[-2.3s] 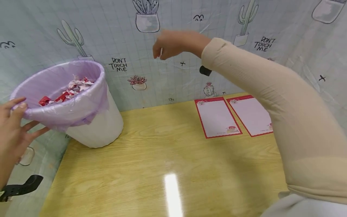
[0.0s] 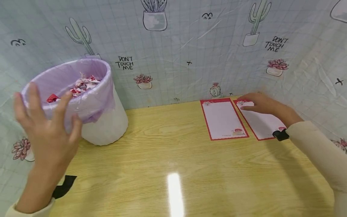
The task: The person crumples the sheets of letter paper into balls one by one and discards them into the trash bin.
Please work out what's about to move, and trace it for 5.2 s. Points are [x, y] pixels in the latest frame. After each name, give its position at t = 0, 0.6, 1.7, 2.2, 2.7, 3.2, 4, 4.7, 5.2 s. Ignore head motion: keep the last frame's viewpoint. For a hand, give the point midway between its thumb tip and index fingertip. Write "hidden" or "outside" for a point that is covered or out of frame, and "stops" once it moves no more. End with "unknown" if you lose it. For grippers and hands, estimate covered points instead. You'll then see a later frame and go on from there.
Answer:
red-bordered letter paper sheet: [224, 119] [224, 119] [202, 125] [201, 125] [200, 126] [195, 123] [198, 112] [203, 111] [198, 108]
red-bordered letter paper sheet: [261, 121] [259, 116] [237, 119] stops
left hand: [68, 103] [184, 121] [193, 126] [193, 126] [193, 123] [190, 116] [192, 102] [189, 103] [188, 101]
right hand: [239, 105] [233, 120] [210, 129] [206, 126] [200, 126] [193, 123] [191, 110] [195, 110] [191, 107]

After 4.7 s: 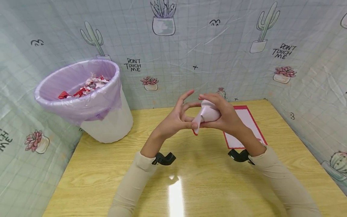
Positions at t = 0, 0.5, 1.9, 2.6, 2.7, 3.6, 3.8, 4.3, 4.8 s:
red-bordered letter paper sheet: [207, 114] [202, 111] [187, 112] [193, 101] [193, 107] [185, 108] [186, 107] [203, 104] [199, 110]
left hand: [194, 105] [193, 103] [181, 109] [186, 105] [187, 107] [182, 99] [186, 103] [199, 114] [196, 112]
right hand: [200, 112] [195, 110] [189, 113] [194, 101] [192, 106] [191, 117] [190, 113] [204, 97] [202, 109]

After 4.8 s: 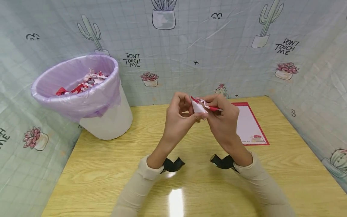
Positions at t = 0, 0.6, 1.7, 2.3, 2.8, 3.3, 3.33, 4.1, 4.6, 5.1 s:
red-bordered letter paper sheet: [200, 106] [190, 103] [201, 98] [197, 104] [189, 103] [194, 102] [194, 103] [181, 92] [187, 94] [193, 90]
left hand: [197, 108] [183, 101] [199, 104] [195, 103] [187, 104] [187, 109] [187, 109] [175, 98] [180, 103] [183, 102]
right hand: [203, 105] [189, 109] [201, 107] [196, 111] [192, 106] [200, 103] [200, 104] [187, 96] [187, 96] [191, 92]

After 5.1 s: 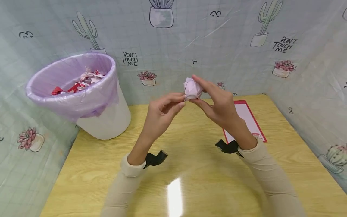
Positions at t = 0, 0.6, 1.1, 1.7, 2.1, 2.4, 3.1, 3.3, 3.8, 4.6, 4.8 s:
red-bordered letter paper sheet: [192, 89] [191, 103] [192, 97] [190, 105] [194, 108] [194, 114] [185, 102] [184, 103] [188, 85] [191, 85] [186, 85]
left hand: [183, 101] [189, 106] [189, 100] [187, 107] [189, 107] [189, 114] [186, 100] [186, 100] [183, 84] [187, 86] [187, 85]
right hand: [190, 91] [190, 102] [194, 100] [194, 109] [199, 111] [198, 116] [186, 107] [188, 109] [185, 94] [187, 84] [184, 87]

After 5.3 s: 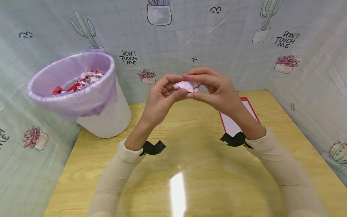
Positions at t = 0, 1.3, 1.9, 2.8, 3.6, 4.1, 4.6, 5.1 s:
red-bordered letter paper sheet: [187, 86] [183, 86] [183, 88] [178, 85] [179, 84] [177, 84] [175, 85] [170, 83]
left hand: [183, 86] [182, 86] [180, 87] [173, 88] [73, 86] unknown
right hand: [187, 89] [185, 88] [183, 90] [178, 88] [178, 87] [176, 87] [175, 88] [171, 86]

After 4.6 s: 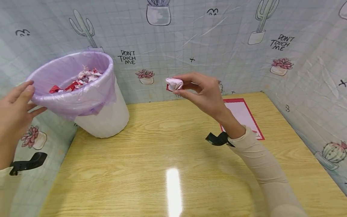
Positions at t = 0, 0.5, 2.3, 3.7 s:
red-bordered letter paper sheet: [174, 84] [170, 83] [118, 59] hidden
left hand: [30, 85] [38, 86] [37, 87] unknown
right hand: [175, 88] [171, 86] [115, 64] unknown

